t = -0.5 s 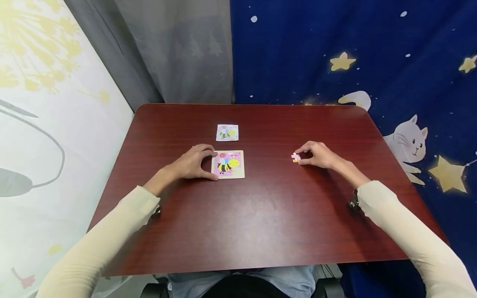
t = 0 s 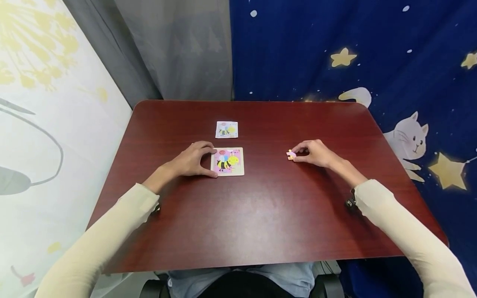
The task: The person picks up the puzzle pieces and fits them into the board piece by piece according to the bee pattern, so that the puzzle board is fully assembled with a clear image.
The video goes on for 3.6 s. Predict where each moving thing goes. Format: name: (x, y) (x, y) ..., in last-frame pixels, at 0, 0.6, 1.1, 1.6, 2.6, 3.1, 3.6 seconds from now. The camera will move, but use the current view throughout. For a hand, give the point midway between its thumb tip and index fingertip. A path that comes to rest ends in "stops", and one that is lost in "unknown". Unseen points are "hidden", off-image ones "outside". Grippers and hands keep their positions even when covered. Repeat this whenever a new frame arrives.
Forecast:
small pink and yellow puzzle piece: (291, 155) (262, 158) (247, 160) (238, 164) (236, 168) stops
right hand: (289, 157) (260, 160) (244, 161) (236, 165) (232, 168) stops

